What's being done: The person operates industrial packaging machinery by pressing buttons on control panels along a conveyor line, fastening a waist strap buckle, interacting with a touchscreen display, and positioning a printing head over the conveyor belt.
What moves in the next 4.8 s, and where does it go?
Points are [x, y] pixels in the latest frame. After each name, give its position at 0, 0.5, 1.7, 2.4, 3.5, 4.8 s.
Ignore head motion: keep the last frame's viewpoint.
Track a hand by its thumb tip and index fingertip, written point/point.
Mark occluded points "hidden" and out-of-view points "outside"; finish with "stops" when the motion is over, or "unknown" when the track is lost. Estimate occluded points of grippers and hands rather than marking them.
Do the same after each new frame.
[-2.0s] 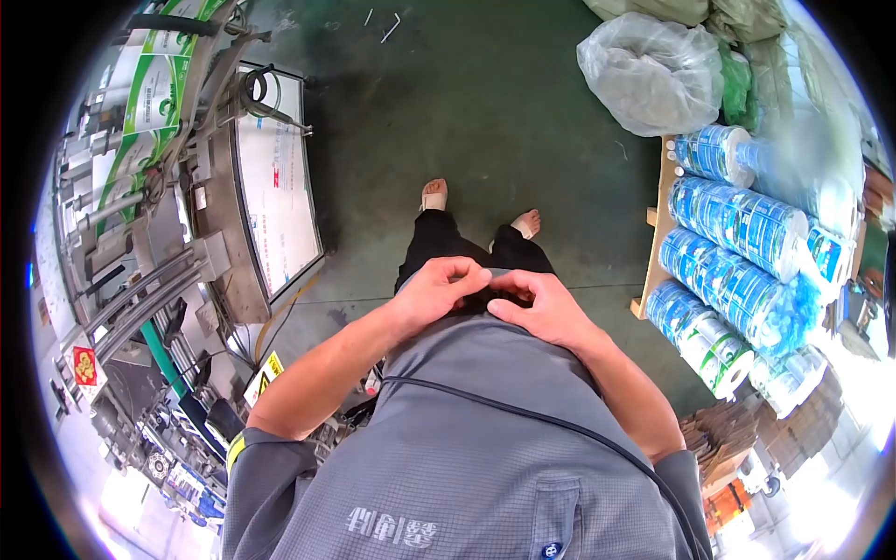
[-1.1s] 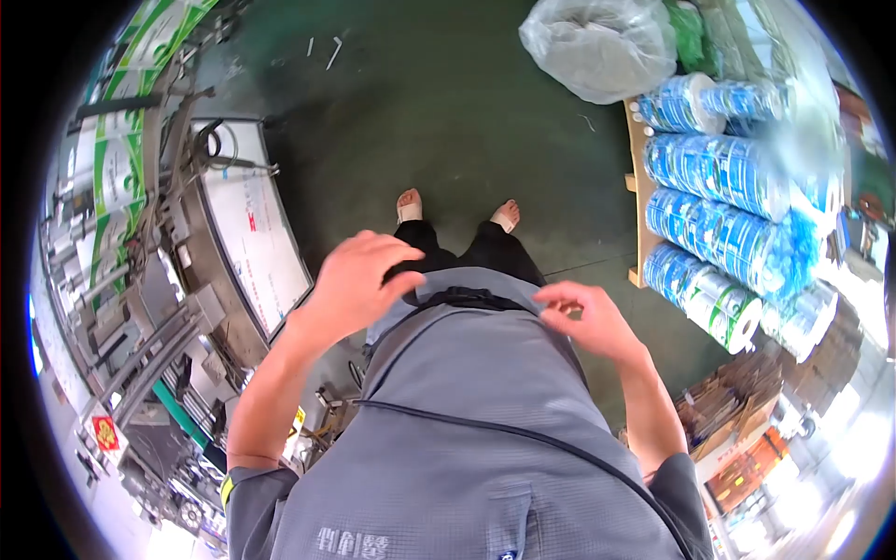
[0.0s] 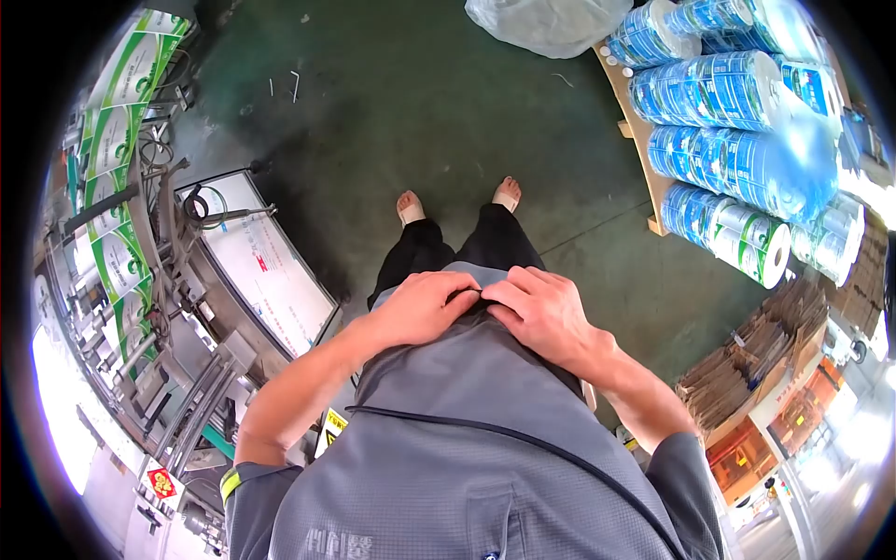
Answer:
left hand: [472, 296]/[474, 291] [476, 303]/[477, 297] [475, 318]/[484, 306] [478, 331]/[484, 296] [477, 311]/[480, 290] [483, 306]/[484, 278]
right hand: [499, 306]/[496, 299] [528, 328]/[542, 324] [528, 322]/[528, 321] [519, 307]/[523, 323] [541, 323]/[540, 318] [522, 306]/[529, 304]

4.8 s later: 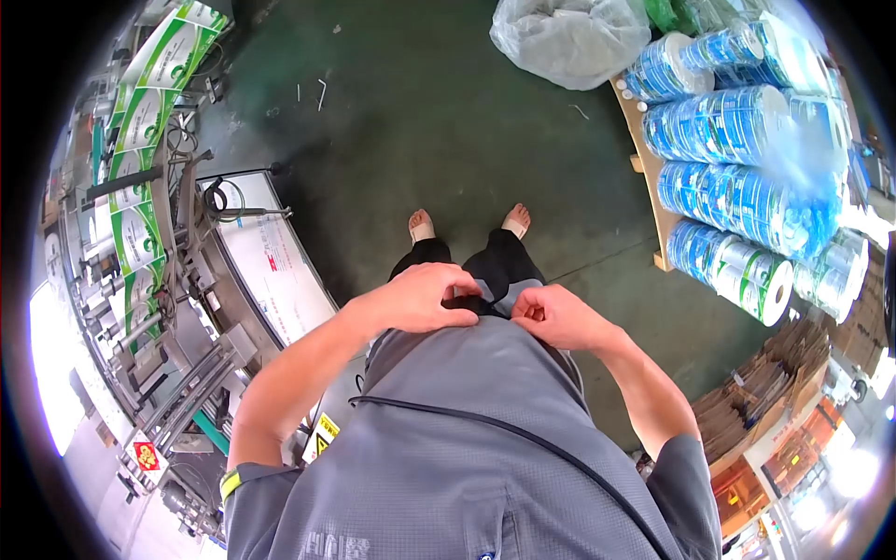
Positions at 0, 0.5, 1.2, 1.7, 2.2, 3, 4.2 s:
left hand: [476, 318]/[479, 293] [483, 319]/[486, 297] [490, 330]/[486, 306] [491, 336]/[489, 310] [486, 311]/[485, 309] [468, 318]/[470, 311] [491, 338]/[488, 308]
right hand: [514, 322]/[520, 321] [501, 319]/[505, 319] [500, 307]/[503, 318] [528, 307]/[522, 322] [509, 340]/[513, 335] [498, 329]/[495, 326] [502, 309]/[521, 328]

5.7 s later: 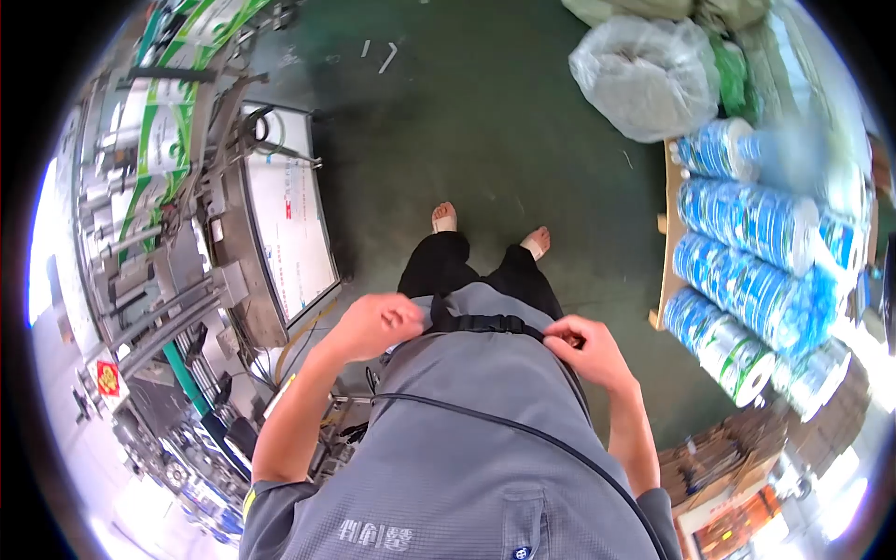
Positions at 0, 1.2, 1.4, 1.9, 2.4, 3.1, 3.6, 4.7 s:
left hand: [415, 329]/[416, 318] [292, 264]/[304, 286] [308, 177]/[320, 185] [316, 191]/[331, 188] [289, 247]/[300, 248] [296, 344]/[304, 343] [211, 480]/[209, 472] [141, 396]/[142, 389]
right hand: [551, 343]/[550, 334] [476, 152]/[488, 168] [469, 122]/[483, 133] [373, 157]/[400, 158] [508, 110]/[509, 116] [430, 169]/[433, 173] [252, 344]/[254, 337] [278, 395]/[287, 398]

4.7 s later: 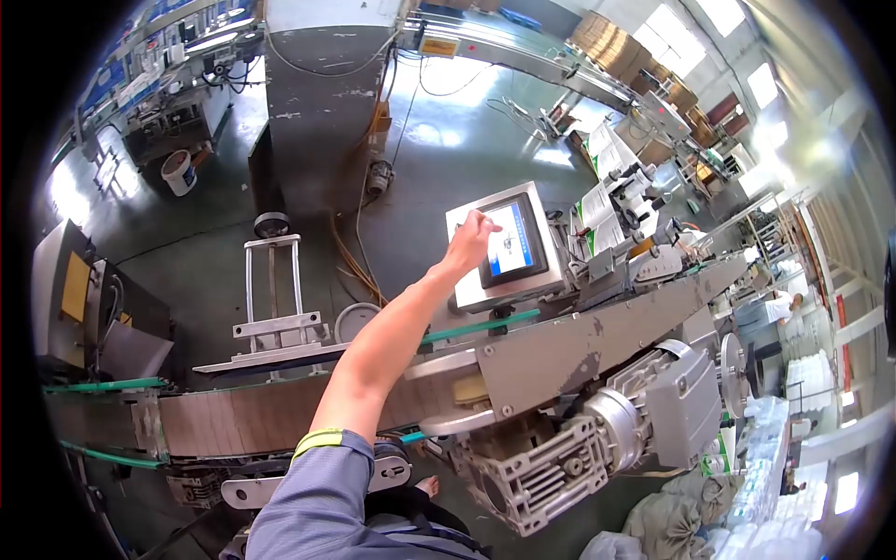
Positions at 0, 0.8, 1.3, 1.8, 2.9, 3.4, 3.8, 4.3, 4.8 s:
left hand: [487, 219]/[486, 222] [480, 209]/[478, 216] [484, 203]/[482, 209] [487, 200]/[485, 207] [328, 179]/[346, 193] [312, 198]/[318, 214] [314, 189]/[319, 213] outside [456, 544]/[450, 536]
right hand: [505, 542]/[500, 549] [502, 547]/[497, 551] [498, 553]/[496, 556] outside/[491, 559] [502, 547]/[497, 550] [498, 539]/[492, 543] [501, 538]/[497, 540] [505, 557]/[501, 555] outside

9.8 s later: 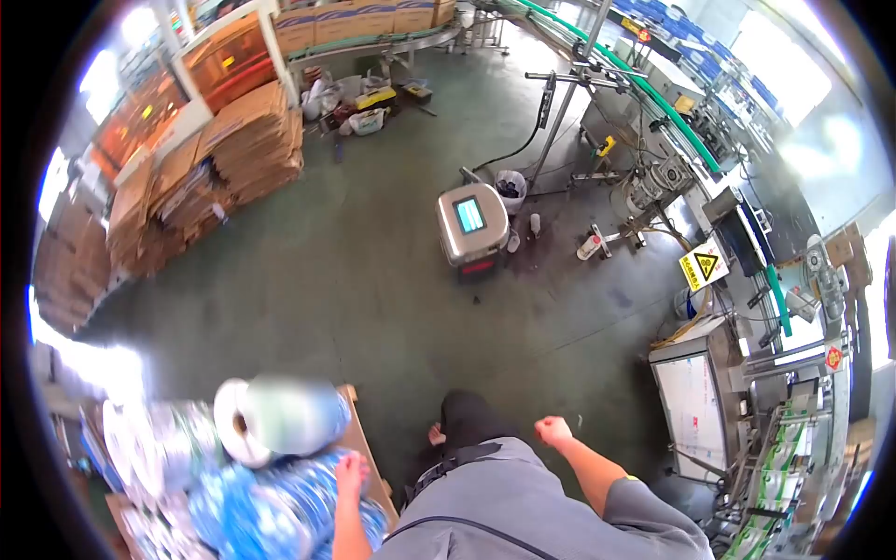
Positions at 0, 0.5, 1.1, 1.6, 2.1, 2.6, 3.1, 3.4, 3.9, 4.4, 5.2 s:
dark printing head with cable: [546, 105] [546, 105] [546, 105] [555, 99] [556, 76] [531, 49] [575, 68] [587, 74] [590, 77] [589, 80] [597, 82]
left hand: [356, 454]/[361, 457] [282, 281]/[281, 287] [351, 57]/[351, 62] [514, 40]/[517, 41] [545, 50]/[551, 53] [547, 31]/[547, 34] [569, 46]/[566, 52] [580, 53]/[576, 58] [582, 55]/[576, 59] [585, 58]/[579, 61] [594, 63]/[589, 67]
right hand: [537, 426]/[537, 432] [438, 182]/[434, 185] [531, 74]/[529, 87] [566, 83]/[556, 91] [555, 63]/[552, 67] [522, 27]/[522, 32] [560, 44]/[564, 51] [571, 51]/[575, 58] [575, 55]/[579, 63] [566, 58]/[567, 59] [578, 63]/[580, 64]

